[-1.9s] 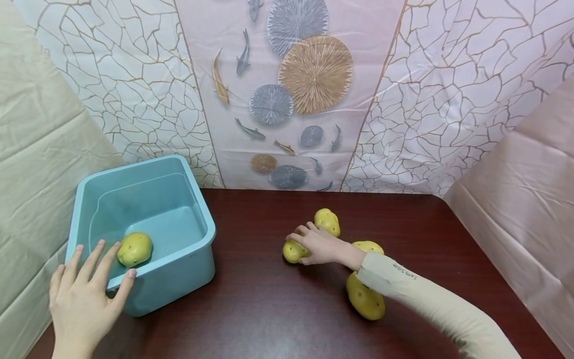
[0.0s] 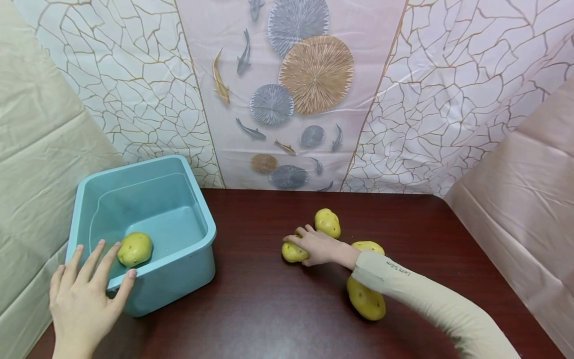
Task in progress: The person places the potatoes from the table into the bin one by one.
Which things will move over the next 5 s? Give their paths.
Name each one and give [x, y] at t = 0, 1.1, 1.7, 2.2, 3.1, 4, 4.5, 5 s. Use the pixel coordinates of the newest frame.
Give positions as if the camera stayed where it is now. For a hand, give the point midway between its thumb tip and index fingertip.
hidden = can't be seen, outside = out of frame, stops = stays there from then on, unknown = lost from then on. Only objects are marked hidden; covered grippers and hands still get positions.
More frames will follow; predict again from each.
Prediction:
yellow potato: [296, 250] [299, 245] [299, 241] [300, 238] [299, 236] [294, 233] [291, 233] [287, 233]
right hand: [300, 250] [301, 245] [301, 242] [302, 239] [301, 236] [295, 233] [292, 232] [287, 233]

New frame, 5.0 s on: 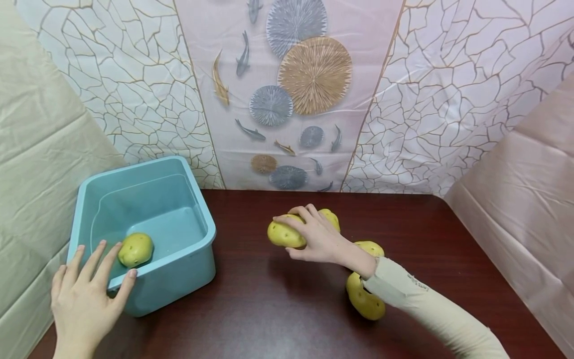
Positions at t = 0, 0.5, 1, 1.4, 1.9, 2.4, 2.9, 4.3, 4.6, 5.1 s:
yellow potato: [286, 232] [281, 232] [276, 232] [272, 231] [267, 230] [262, 229] [257, 229] [237, 231] [234, 231] [224, 231]
right hand: [286, 233] [281, 233] [276, 232] [273, 230] [267, 229] [263, 228] [257, 229] [237, 230] [234, 231] [225, 231]

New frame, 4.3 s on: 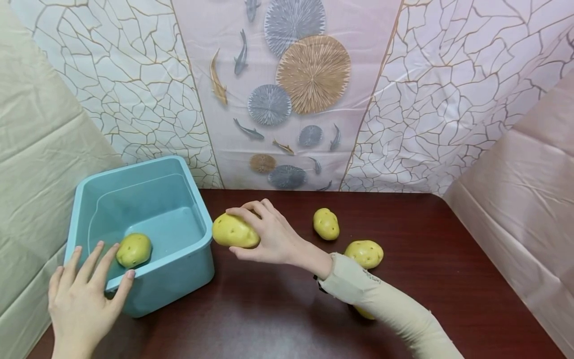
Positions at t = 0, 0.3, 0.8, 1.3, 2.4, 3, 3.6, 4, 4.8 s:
yellow potato: [236, 231] [233, 231] [222, 231] [216, 232] [194, 220] [184, 215] [174, 206] [160, 197] [145, 188]
right hand: [236, 230] [233, 231] [223, 231] [216, 231] [195, 220] [184, 216] [174, 207] [163, 197] [146, 187]

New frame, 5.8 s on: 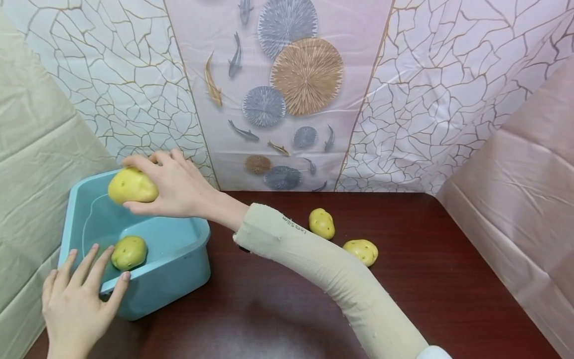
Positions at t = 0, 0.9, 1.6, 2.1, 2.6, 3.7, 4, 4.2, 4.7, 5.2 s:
yellow potato: [134, 187] [166, 231] hidden hidden hidden hidden hidden hidden hidden hidden
right hand: [133, 186] [137, 185] [151, 188] [165, 193] [186, 200] [226, 210] [236, 213] [243, 215] [263, 223] [282, 227]

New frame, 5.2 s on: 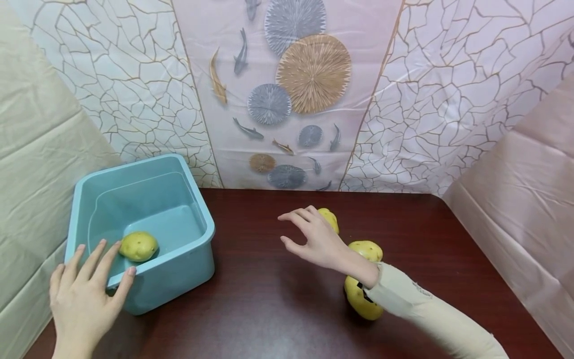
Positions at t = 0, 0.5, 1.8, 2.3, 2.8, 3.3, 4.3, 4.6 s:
right hand: [286, 228] [296, 230] [329, 223] [330, 220] [327, 219] [326, 217] stops

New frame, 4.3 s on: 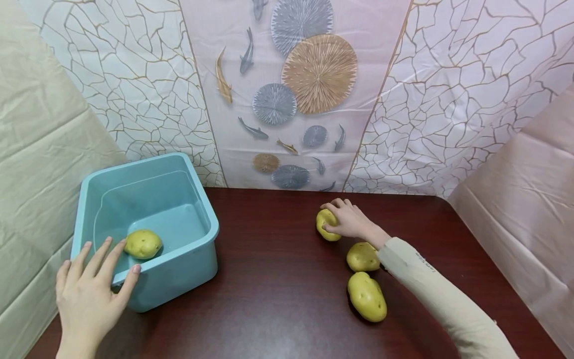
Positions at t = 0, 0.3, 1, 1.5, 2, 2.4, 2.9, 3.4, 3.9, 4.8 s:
right hand: [326, 217] [325, 218] [322, 220] [322, 224] [322, 226] [323, 226] [322, 226] [325, 228] [324, 231] [323, 235]

